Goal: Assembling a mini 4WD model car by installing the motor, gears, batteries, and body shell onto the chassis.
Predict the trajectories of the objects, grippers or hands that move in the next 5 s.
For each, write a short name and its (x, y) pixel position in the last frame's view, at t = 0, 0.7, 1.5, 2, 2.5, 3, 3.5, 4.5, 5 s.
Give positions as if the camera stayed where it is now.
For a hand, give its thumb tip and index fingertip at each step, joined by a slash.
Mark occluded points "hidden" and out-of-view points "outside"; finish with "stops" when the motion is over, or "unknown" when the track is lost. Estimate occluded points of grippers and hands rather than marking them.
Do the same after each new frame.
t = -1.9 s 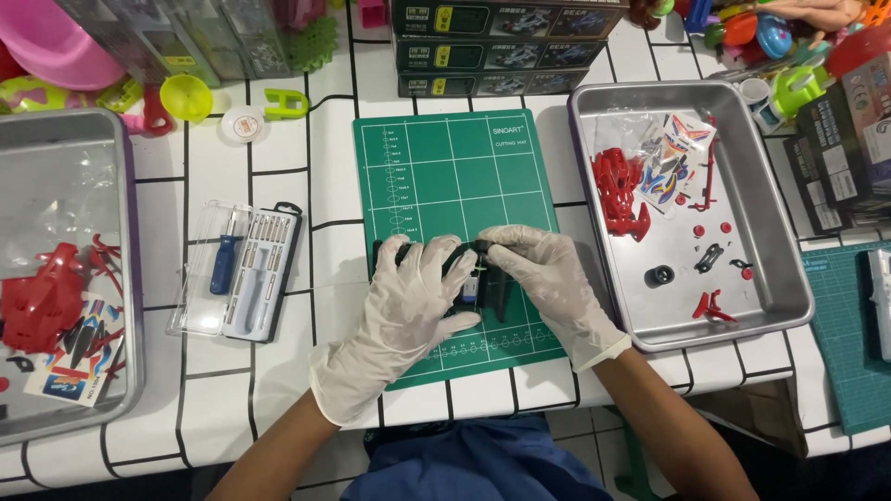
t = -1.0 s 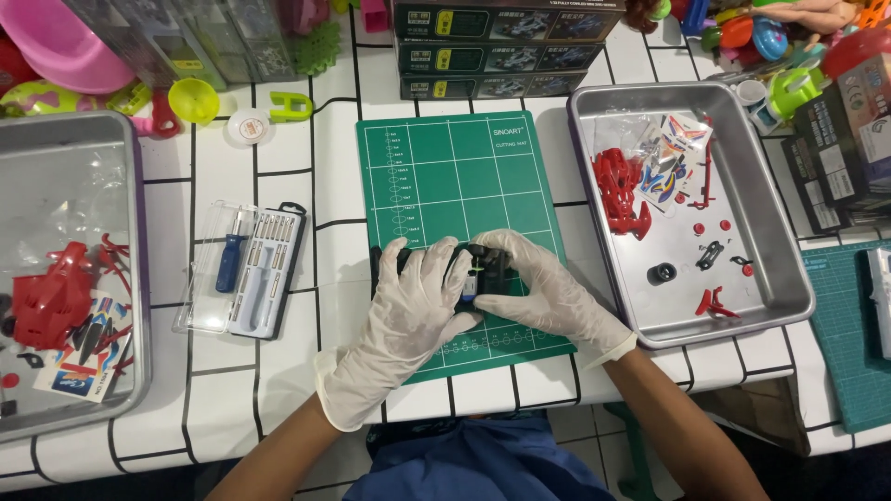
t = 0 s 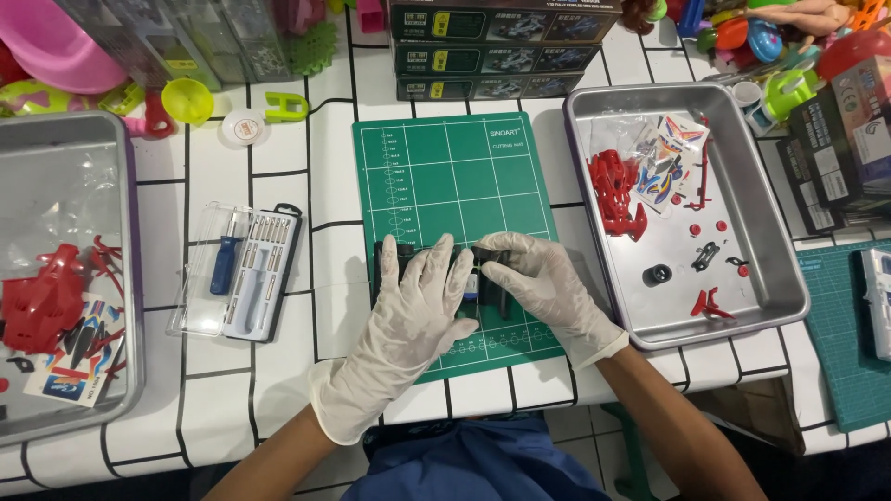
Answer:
black mini car chassis with motor: (443, 278) (436, 282) (437, 284) (437, 284) (437, 285) (435, 289) (438, 286) (452, 274) (462, 252)
small black wheel: (657, 274) (657, 274) (657, 274) (657, 274) (657, 274) (657, 274) (657, 274) (547, 303) (511, 224)
left hand: (481, 319)/(469, 250) (467, 302)/(463, 251) (465, 308)/(467, 259) (461, 308)/(465, 260) (462, 312)/(467, 263) (463, 314)/(466, 263) (464, 314)/(464, 257) (484, 304)/(455, 228) (453, 215)/(428, 194)
right hand: (481, 266)/(478, 242) (465, 329)/(465, 246) (464, 329)/(464, 252) (462, 328)/(460, 250) (464, 329)/(463, 250) (468, 332)/(464, 254) (480, 336)/(506, 226) (540, 312)/(537, 279) (510, 228)/(507, 207)

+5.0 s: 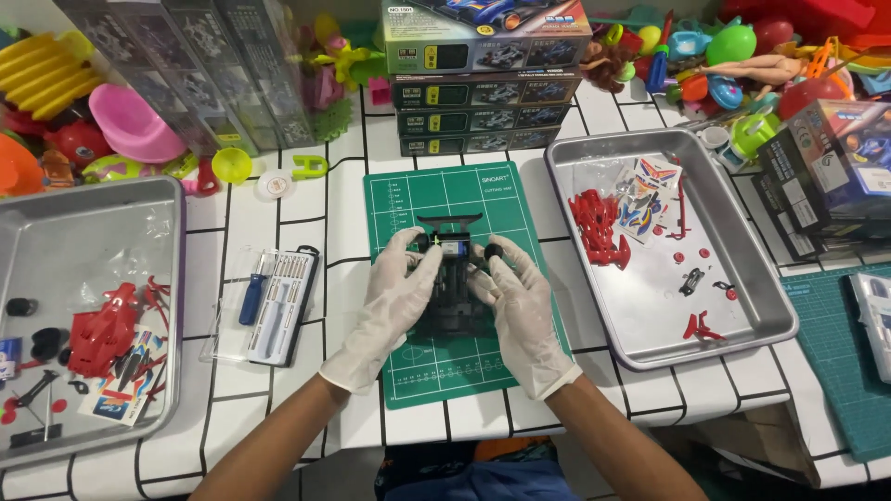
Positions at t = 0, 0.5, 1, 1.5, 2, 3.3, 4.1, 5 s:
small black wheel: (493, 252) (492, 234) (494, 241) (491, 247) stops
left hand: (441, 245)/(423, 230) (430, 244)/(434, 232) (436, 258)/(432, 238) (442, 266)/(422, 247) (435, 265)/(419, 251) (432, 261)/(418, 255) (429, 265)/(419, 264) (430, 260)/(421, 256)

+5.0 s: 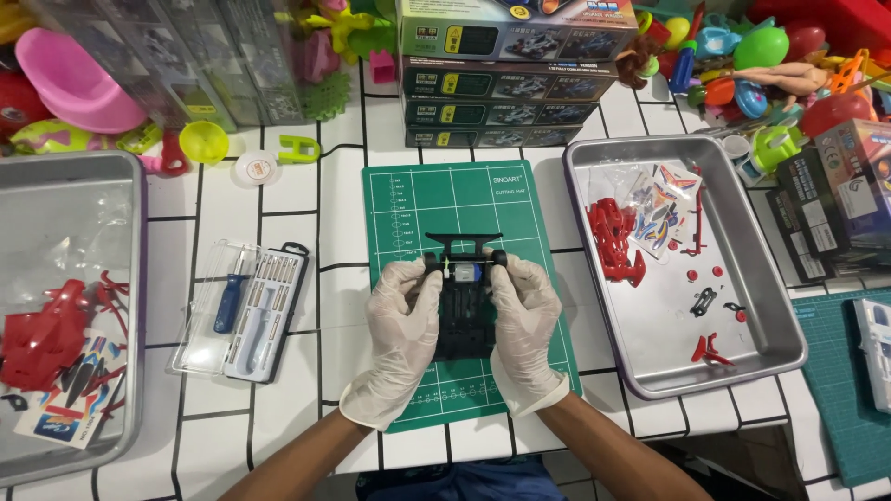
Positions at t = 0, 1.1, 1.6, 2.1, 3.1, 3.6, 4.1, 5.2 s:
left hand: (439, 273)/(429, 268) (442, 277)/(421, 246) (437, 276)/(413, 245) (438, 276)/(416, 245) (434, 259)/(449, 239) (433, 256)/(450, 237) (433, 259)/(451, 243) (438, 265)/(457, 243)

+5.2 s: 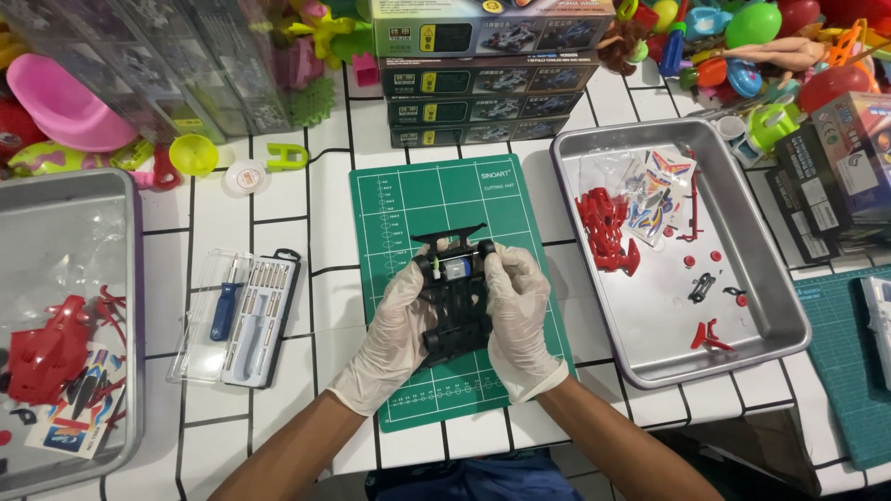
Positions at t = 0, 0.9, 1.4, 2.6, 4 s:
black mini car chassis with motor: (454, 295) (453, 297) (451, 298) (410, 345) outside
small black wheel: (486, 249) (483, 251) (484, 249) hidden (551, 487)
left hand: (425, 264)/(443, 241) (423, 265)/(438, 242) (422, 265)/(441, 243) (364, 305)/(407, 274) outside/(478, 481)
right hand: (490, 252)/(491, 263) (485, 246)/(485, 258) (485, 247)/(484, 257) (523, 152)/(541, 126) (549, 485)/outside

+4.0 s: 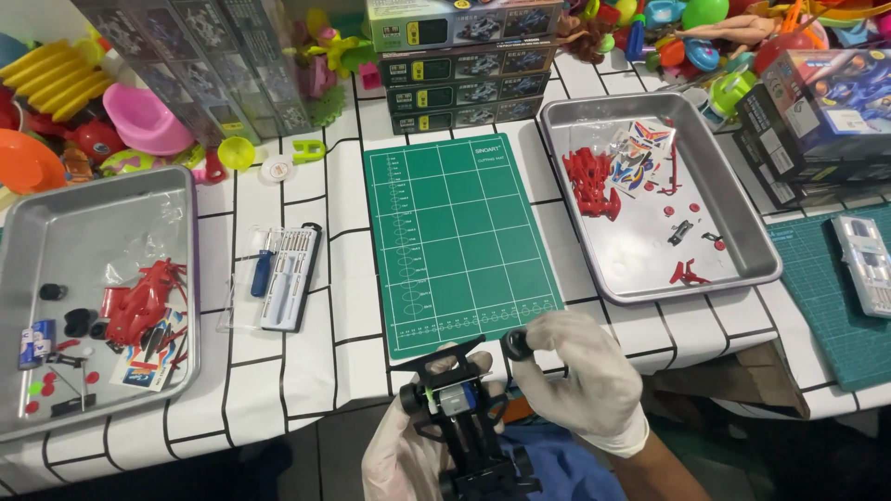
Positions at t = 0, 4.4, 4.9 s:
black mini car chassis with motor: (469, 429) (488, 384) (480, 375)
small black wheel: (517, 344) (516, 343) (500, 337)
left hand: (410, 386)/(464, 359) (465, 436)/(494, 439) unknown
right hand: (517, 346)/(540, 350) (525, 359)/(527, 359) (508, 352)/(507, 348)

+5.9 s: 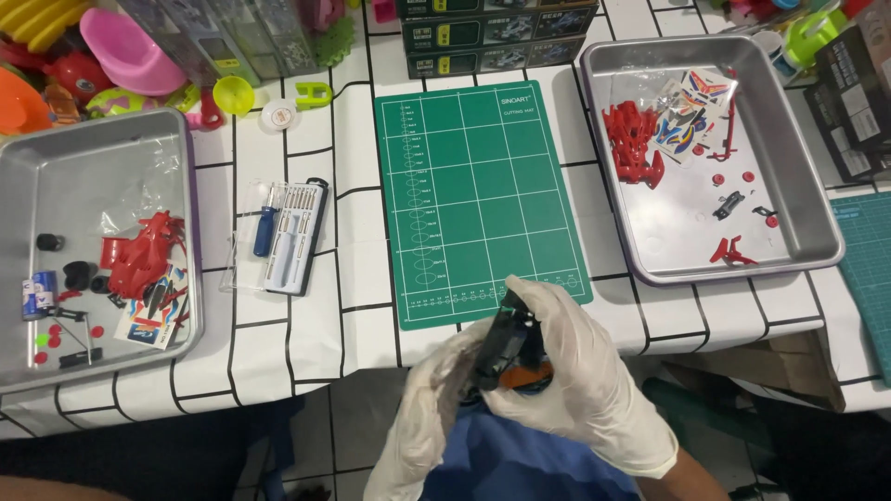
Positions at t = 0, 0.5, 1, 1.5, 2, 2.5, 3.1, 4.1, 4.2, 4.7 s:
black mini car chassis with motor: (507, 351) (532, 337) (534, 336) (531, 336) (527, 337) (517, 332) (518, 332) (517, 328) (514, 323) (479, 290)
small black wheel: (514, 299) (494, 299) (492, 300) (487, 304) hidden hidden hidden hidden hidden (430, 268)
left hand: (451, 369)/(494, 320) (469, 344)/(481, 367) (463, 345)/(462, 384) (461, 348)/(487, 345) (456, 348)/(468, 367) (454, 343)/(475, 328) (453, 344)/(475, 330) (451, 341)/(470, 323) (448, 335)/(469, 326) (414, 318)/(420, 315)
right hand: (488, 377)/(516, 283) (475, 365)/(491, 279) (482, 370)/(490, 280) (475, 365)/(481, 286) (471, 364)/(474, 290) (464, 360)/(462, 288) (462, 361)/(463, 291) (512, 282)/(459, 277) (519, 276)/(457, 269) (530, 361)/(549, 226)

